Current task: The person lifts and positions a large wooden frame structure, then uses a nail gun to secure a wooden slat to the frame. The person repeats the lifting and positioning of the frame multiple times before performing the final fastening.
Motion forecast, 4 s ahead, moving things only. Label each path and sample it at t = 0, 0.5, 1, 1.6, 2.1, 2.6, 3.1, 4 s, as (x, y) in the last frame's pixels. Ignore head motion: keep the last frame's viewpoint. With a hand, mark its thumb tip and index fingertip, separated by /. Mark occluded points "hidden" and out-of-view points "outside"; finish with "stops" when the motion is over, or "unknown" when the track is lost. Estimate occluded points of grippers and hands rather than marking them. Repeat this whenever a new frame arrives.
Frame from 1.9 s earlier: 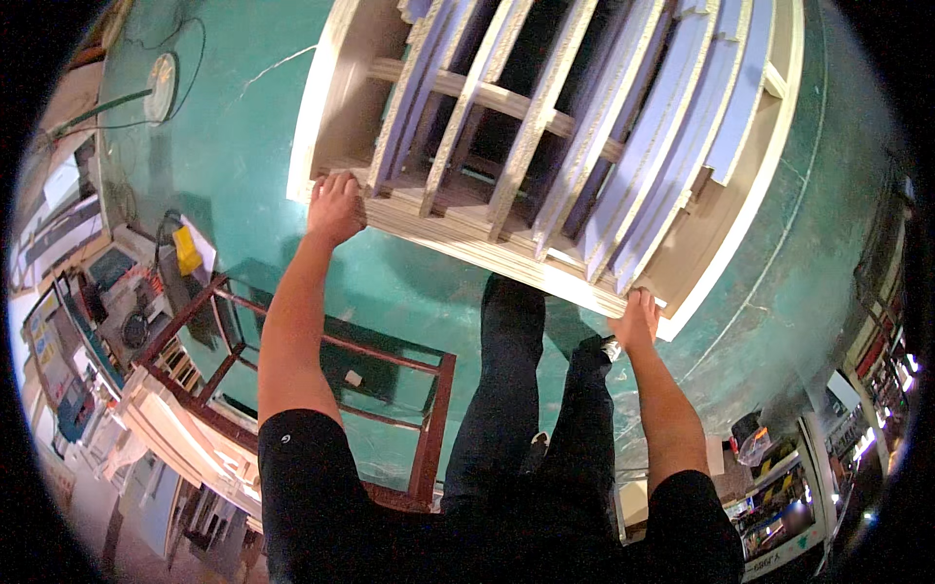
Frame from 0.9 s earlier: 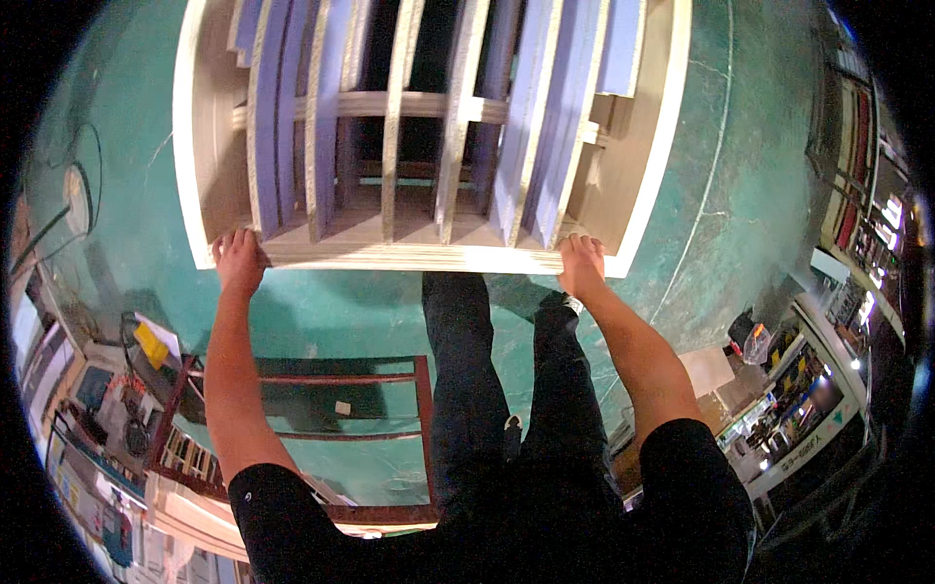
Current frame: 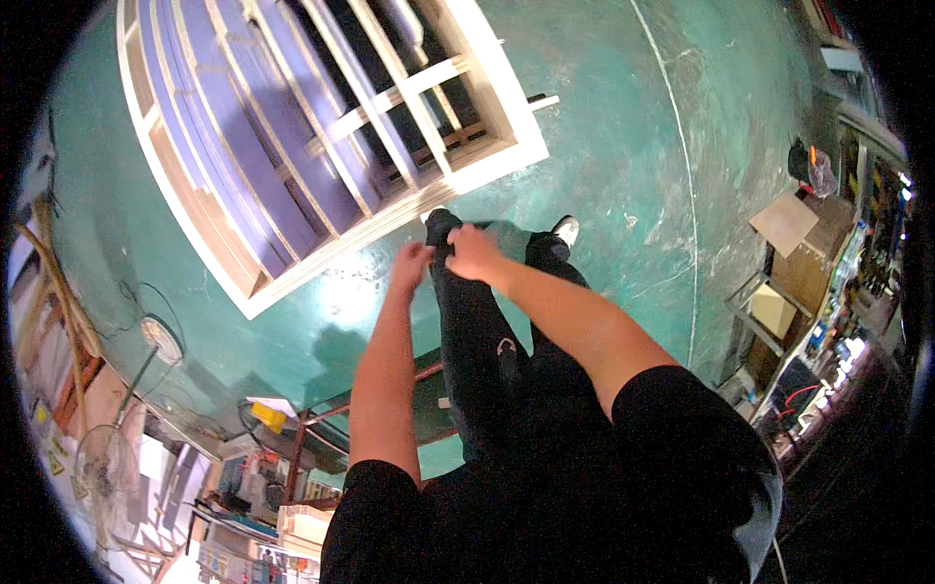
left hand: (427, 250)/(425, 243) (518, 232)/(515, 231) (594, 248)/(582, 238) (471, 129)/(426, 108) (642, 177)/(636, 179) (701, 275)/(699, 270) (751, 366)/(751, 363) (718, 433)/(718, 429)
right hand: (451, 261)/(457, 242) (633, 245)/(630, 240) (652, 316)/(648, 314) (609, 324)/(604, 323) (642, 319)/(637, 318) (649, 375)/(643, 374) (665, 390)/(661, 389) (664, 441)/(665, 440)

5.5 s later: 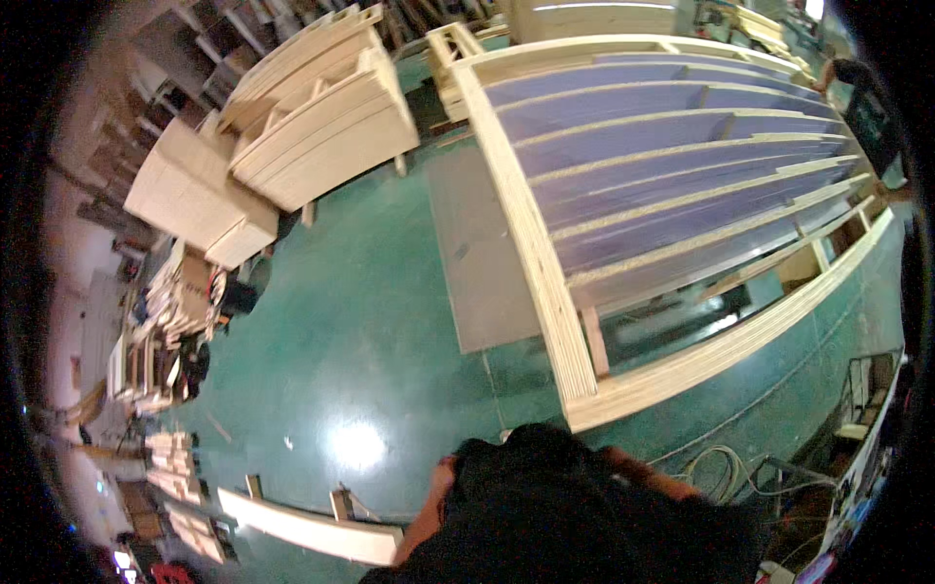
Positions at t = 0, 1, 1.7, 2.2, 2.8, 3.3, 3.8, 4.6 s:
slatted wooden frame with purple-sided ribs: (687, 175) (689, 197) (684, 191) (707, 184) (724, 198) (755, 253) (801, 303) (870, 308)
left hand: (455, 459)/(454, 455) (484, 121)/(503, 92) (479, 122)/(491, 93) (473, 108)/(483, 95) (474, 106)/(493, 93) (530, 161)/(545, 146) (617, 240)/(641, 224) (800, 266)/(809, 253)
right hand: (593, 462)/(590, 460) (555, 353)/(605, 346) (549, 334)/(598, 354) (559, 363)/(597, 342) (580, 398)/(618, 385) (639, 524)/(675, 514) (699, 568)/(728, 555) (816, 505)/(832, 491)

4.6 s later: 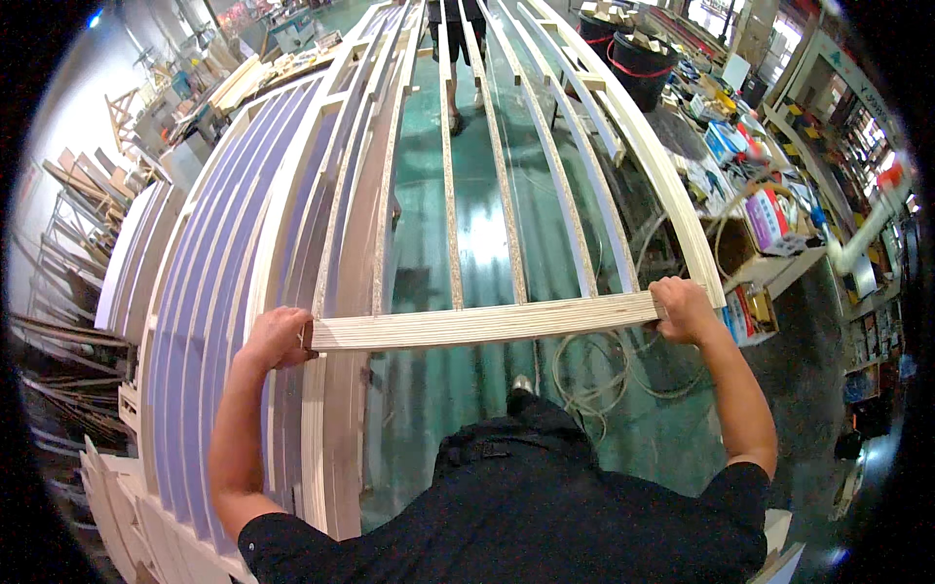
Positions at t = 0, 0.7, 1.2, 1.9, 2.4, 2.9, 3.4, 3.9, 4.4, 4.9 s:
slatted wooden frame with purple-sided ribs: (475, 131) (466, 36) (464, 10) outside outside outside outside (388, 3) (368, 17) (364, 27)
left hand: (313, 351)/(305, 328) (372, 122)/(368, 111) (396, 58)/(395, 53) (404, 37)/(402, 33) (397, 28)/(396, 25) (386, 21)/(386, 19) (376, 20)/(376, 17) (356, 27)/(357, 25) (337, 41)/(338, 40) (335, 48)/(336, 47)
right hand: (662, 320)/(656, 292) (599, 119)/(590, 102) (558, 62)/(556, 51) (513, 31)/(512, 24) (489, 21)/(490, 16) (466, 13)/(468, 9) (448, 11)/(449, 7) (421, 15)/(422, 11) (398, 27)/(400, 24) (393, 33)/(394, 30)

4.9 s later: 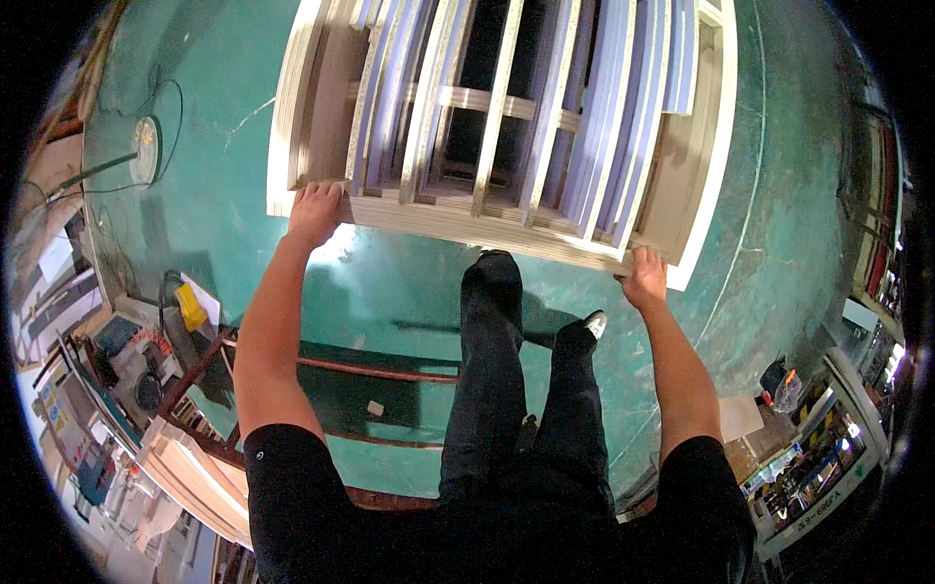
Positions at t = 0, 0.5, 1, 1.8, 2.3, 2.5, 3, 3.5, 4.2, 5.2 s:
slatted wooden frame with purple-sided ribs: (504, 95) (503, 101) (510, 101) (528, 56) outside outside outside hidden hidden hidden
left hand: (333, 214)/(337, 194) (340, 213)/(344, 196) (340, 211)/(340, 197) (339, 208)/(339, 194) (489, 276)/(477, 258) (549, 338)/(548, 328) (625, 341)/(620, 337) (680, 428)/(680, 427) (644, 498)/(644, 494) (578, 552)/(580, 550)
right hand: (621, 276)/(635, 254) (622, 273)/(634, 249) (624, 271)/(630, 250) (622, 269)/(627, 248) (578, 291)/(586, 276) (643, 419)/(655, 407) outside (658, 538)/(659, 535) (591, 506)/(585, 496) (535, 570)/(532, 567)

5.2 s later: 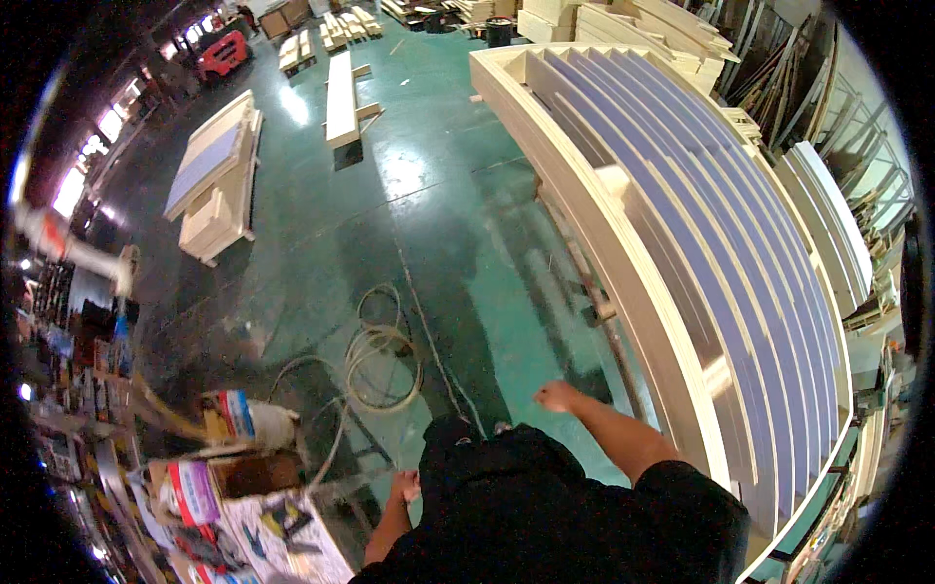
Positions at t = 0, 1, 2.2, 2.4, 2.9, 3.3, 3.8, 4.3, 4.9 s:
slatted wooden frame with purple-sided ribs: (701, 234) (701, 234) (631, 72) (644, 80) (645, 81) (636, 76) (608, 62) (566, 76) (572, 173)
left hand: (418, 469)/(416, 470) (388, 146)/(385, 151) (625, 61)/(650, 65) (625, 65)/(645, 69) (625, 66)/(644, 66) (622, 60)/(641, 60) (608, 61)/(623, 56) (583, 74)/(602, 68) (574, 116)/(600, 111)
right hand: (532, 399)/(543, 402) (494, 63)/(512, 58) (498, 72)/(508, 75) (505, 70)/(511, 73) (511, 73)/(507, 76) (491, 78)/(491, 79) (458, 89)/(453, 89) (411, 112)/(398, 117) (366, 193)/(344, 207)

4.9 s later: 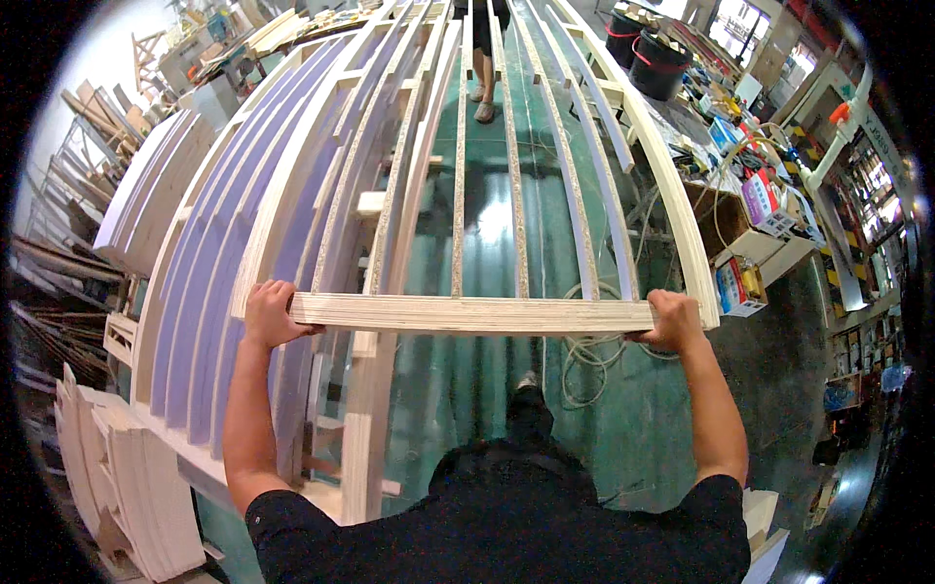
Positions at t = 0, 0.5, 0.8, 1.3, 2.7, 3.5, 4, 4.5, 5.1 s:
slatted wooden frame with purple-sided ribs: (467, 131) (508, 54) (506, 23) (500, 7) outside outside outside outside outside
left hand: (323, 329)/(294, 299) (389, 183)/(366, 160) (417, 115)/(396, 99) (444, 51)/(427, 42) outside outside outside outside (374, 8)/(372, 8)
right hand: (629, 335)/(657, 305) (631, 197)/(649, 177) (614, 137)/(628, 122) (590, 69)/(601, 60) (521, 4)/outside outside outside outside (430, 0)/outside

